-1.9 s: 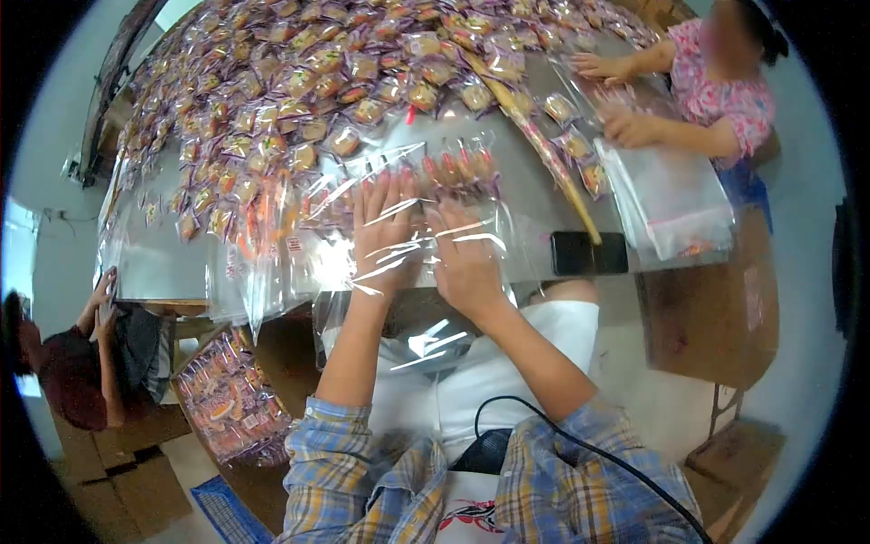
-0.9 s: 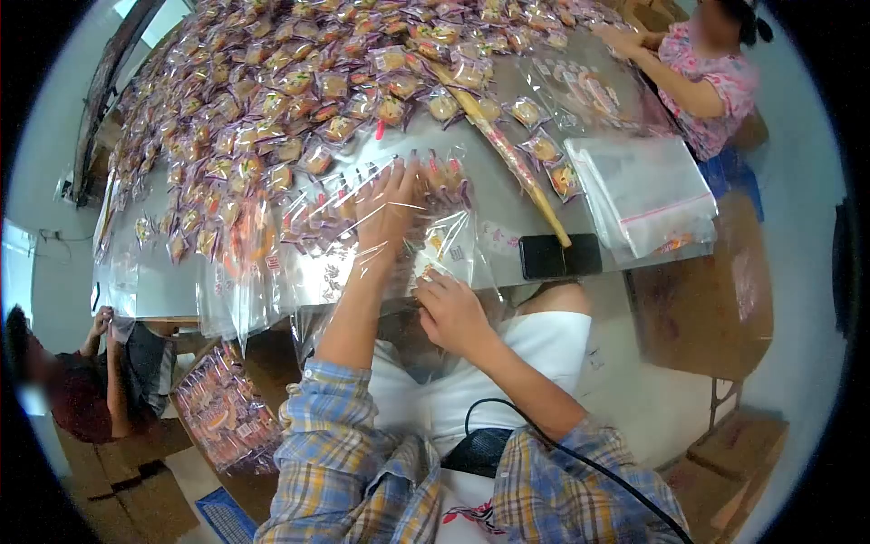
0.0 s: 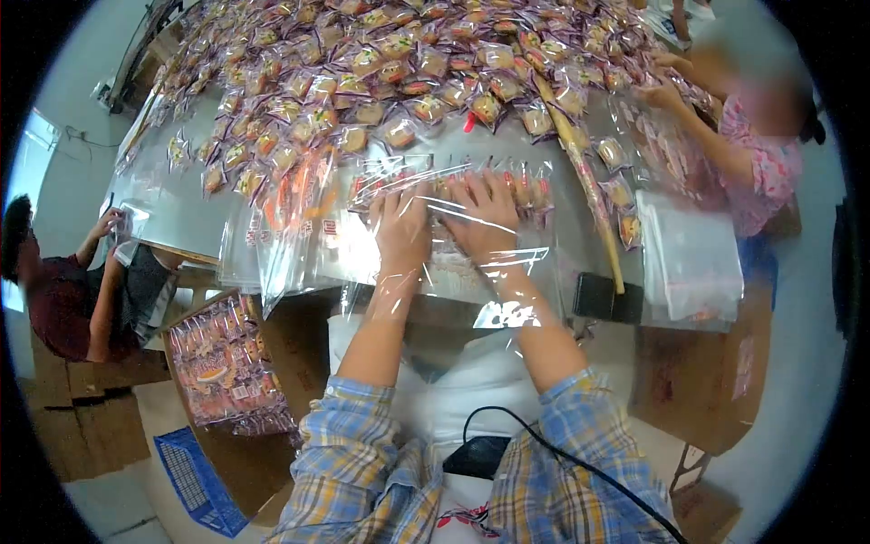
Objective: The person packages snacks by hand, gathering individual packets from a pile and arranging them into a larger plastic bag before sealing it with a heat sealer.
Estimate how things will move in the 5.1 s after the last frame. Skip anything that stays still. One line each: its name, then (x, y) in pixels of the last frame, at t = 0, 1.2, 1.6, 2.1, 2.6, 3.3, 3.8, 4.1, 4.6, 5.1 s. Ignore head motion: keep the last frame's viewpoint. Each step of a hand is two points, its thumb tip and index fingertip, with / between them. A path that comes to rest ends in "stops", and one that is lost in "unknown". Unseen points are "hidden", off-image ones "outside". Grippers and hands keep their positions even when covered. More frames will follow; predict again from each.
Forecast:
large clear plastic bag with a row of snacks: (449, 242) (444, 252) (450, 240) (446, 233) (454, 238) (456, 241) (449, 238) (437, 230) stops
handful of purple-edged snack packets: hidden hidden hidden hidden hidden hidden (522, 70) (502, 61) (495, 49) (492, 58)
left hand: (424, 212)/(425, 180) (377, 314)/(375, 304) (382, 329)/(382, 317) (360, 308)/(347, 292) (488, 317)/(494, 288) (447, 233)/(449, 206) (447, 254)/(448, 226) stops
right hand: (447, 210)/(453, 183) (411, 232)/(389, 199) (378, 226)/(360, 197) (412, 229)/(409, 186) (472, 210)/(471, 166) (471, 271)/(459, 233) (479, 102)/(509, 41) (470, 120)/(493, 52) (478, 92)/(482, 39) (491, 78)/(476, 52)

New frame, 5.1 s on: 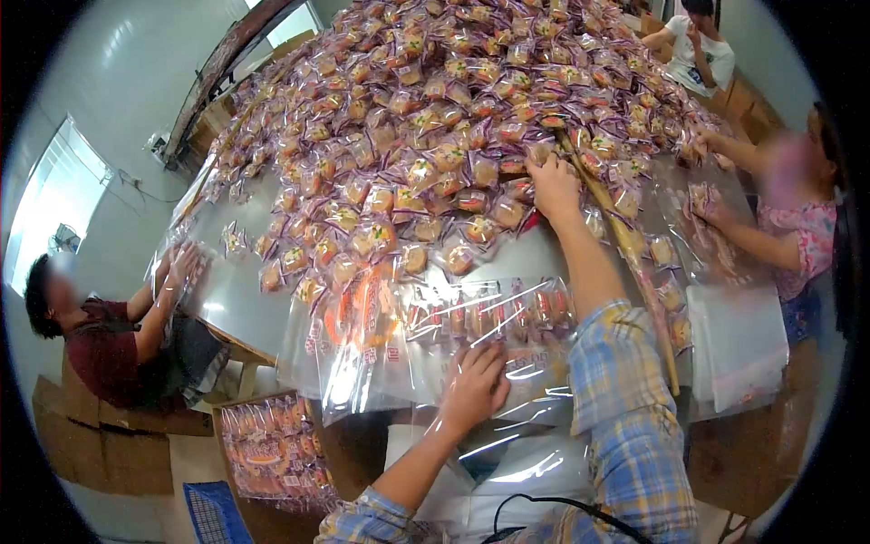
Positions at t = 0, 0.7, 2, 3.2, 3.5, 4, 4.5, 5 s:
large clear plastic bag with a row of snacks: (489, 356) (511, 366) (483, 435) (503, 405) (510, 409) (503, 408) (507, 409) (516, 392)
handful of purple-edged snack packets: (544, 163) (585, 199) (546, 417) (531, 396) (522, 399) (522, 403) (519, 399) (520, 390)
left hand: (502, 374)/(505, 355) (508, 376)/(510, 359) (483, 430)/(476, 429) (448, 485)/(446, 479) (472, 498)/(471, 493) (477, 502)/(476, 501) (533, 516)/(530, 510) (533, 448)/(514, 422)
right hand: (544, 186)/(528, 157) (583, 205)/(597, 162) (544, 446)/(541, 410) (490, 408)/(493, 398) (455, 401)/(470, 390) (462, 430)/(453, 393) (463, 420)/(442, 390) (550, 437)/(561, 400)

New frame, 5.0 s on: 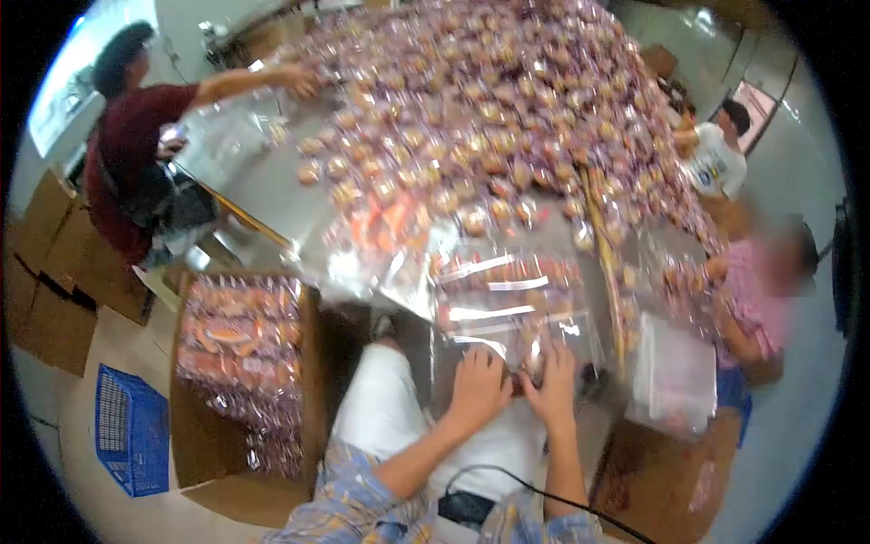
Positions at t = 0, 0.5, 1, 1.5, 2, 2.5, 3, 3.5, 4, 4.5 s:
handful of purple-edged snack packets: (511, 324) (507, 314) (509, 313) (506, 316) (509, 315) (503, 308) (494, 316) (508, 302) (503, 306) (505, 309)
left hand: (508, 381)/(499, 352) (489, 354)/(447, 320) (490, 352)/(455, 321) (483, 350)/(447, 321) (477, 349)/(428, 318) (481, 359)/(461, 322) (467, 330)/(465, 312) (478, 324)/(477, 294) (471, 323)/(468, 292) (479, 322)/(478, 295)
right hand: (526, 373)/(545, 337) (486, 347)/(509, 319) (480, 337)/(502, 313) (469, 339)/(482, 317) (478, 324)/(500, 301) (465, 329)/(483, 304) (486, 344)/(508, 311) (524, 329)/(540, 310) (503, 306)/(510, 297) (482, 312)/(508, 295)

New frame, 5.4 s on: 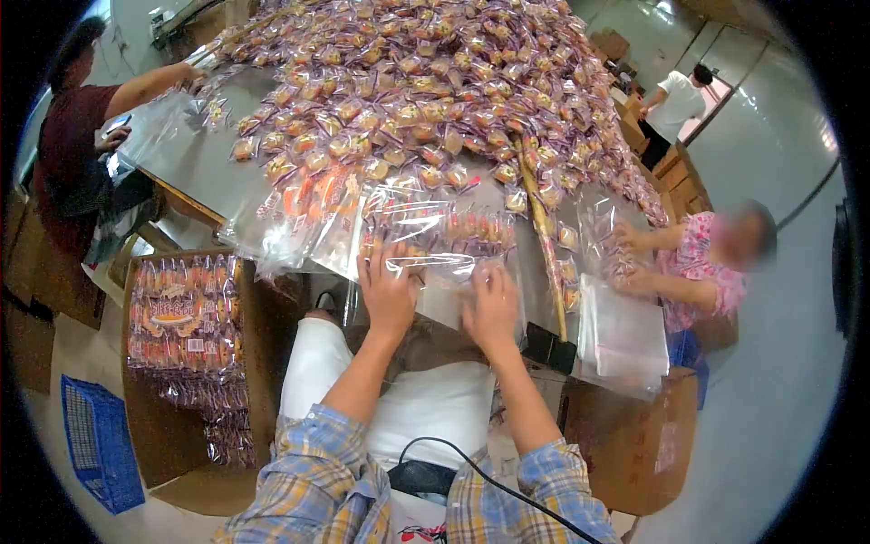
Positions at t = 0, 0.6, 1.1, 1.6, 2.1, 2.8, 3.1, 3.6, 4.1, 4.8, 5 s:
right hand: (474, 296)/(482, 266) (438, 281)/(442, 266) (428, 289)/(445, 260) (436, 283)/(444, 265) (451, 277)/(458, 269) (434, 280)/(448, 256) (438, 282)/(449, 258) (439, 286)/(452, 257) (430, 281)/(448, 257) (418, 286)/(446, 256) (420, 282)/(443, 254)

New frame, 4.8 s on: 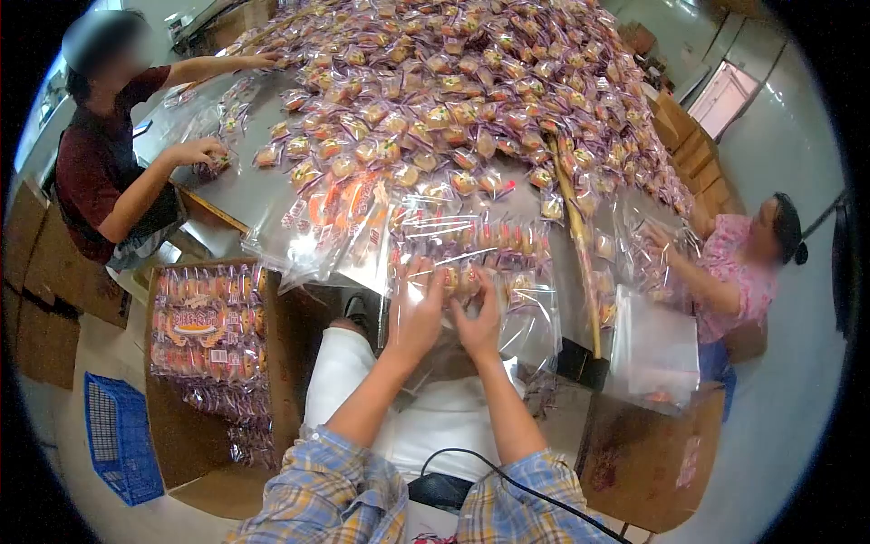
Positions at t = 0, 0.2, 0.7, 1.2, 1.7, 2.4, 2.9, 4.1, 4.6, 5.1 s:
large clear plastic bag with a row of snacks: (472, 288) (473, 289) (468, 290) (465, 284) (466, 281) (467, 278) (465, 276) (465, 273) (468, 277) (465, 263)
handful of purple-edged snack packets: (462, 279) (464, 280) (464, 281) (464, 278) (452, 274) (449, 273) (442, 272) (442, 276) (436, 269) (432, 269)
left hand: (435, 292)/(441, 270) (438, 296)/(443, 279) (444, 294)/(451, 270) (466, 295)/(470, 274) (466, 299)/(458, 267) (437, 292)/(440, 266) (449, 286)/(453, 266) (477, 298)/(481, 269) stops
right hand: (449, 301)/(479, 269) (452, 297)/(476, 268) (464, 298)/(476, 270) (510, 298)/(527, 275) (476, 285)/(502, 269) (467, 299)/(478, 274) (463, 298)/(481, 267) (489, 300)/(496, 271) (575, 261)/(572, 244) (526, 205)/(543, 184)

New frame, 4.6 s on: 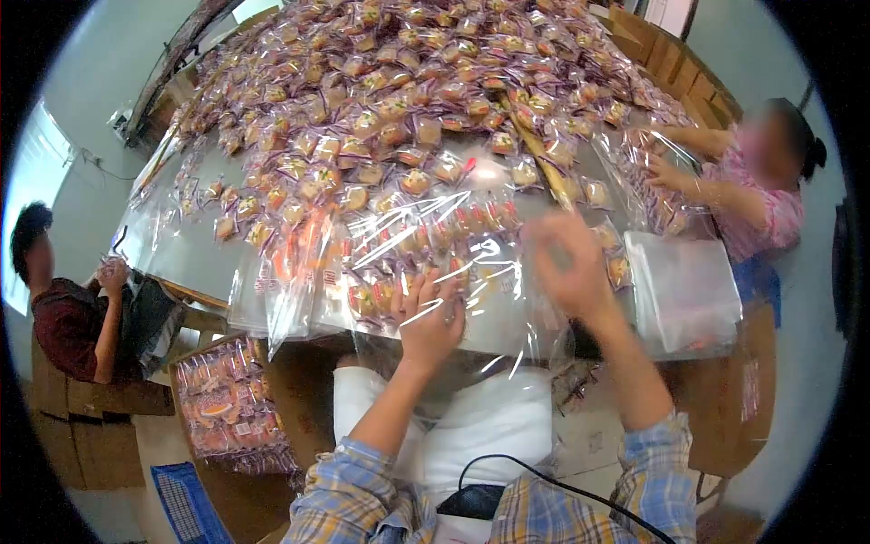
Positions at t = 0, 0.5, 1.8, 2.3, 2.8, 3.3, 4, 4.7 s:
large clear plastic bag with a row of snacks: (442, 288) (435, 273) (408, 272) (406, 276) (409, 273) (440, 277) (445, 288) (439, 292)
handful of purple-edged snack packets: hidden (510, 144) (394, 124) (391, 130) (395, 122) (458, 119) (506, 390) (505, 395)
right hand: (542, 246)/(532, 228) (493, 180)/(505, 149) (374, 161)/(371, 128) (383, 164)/(370, 143) (378, 150)/(373, 132) (455, 133)/(462, 106) (520, 410)/(524, 365) (491, 421)/(516, 385)

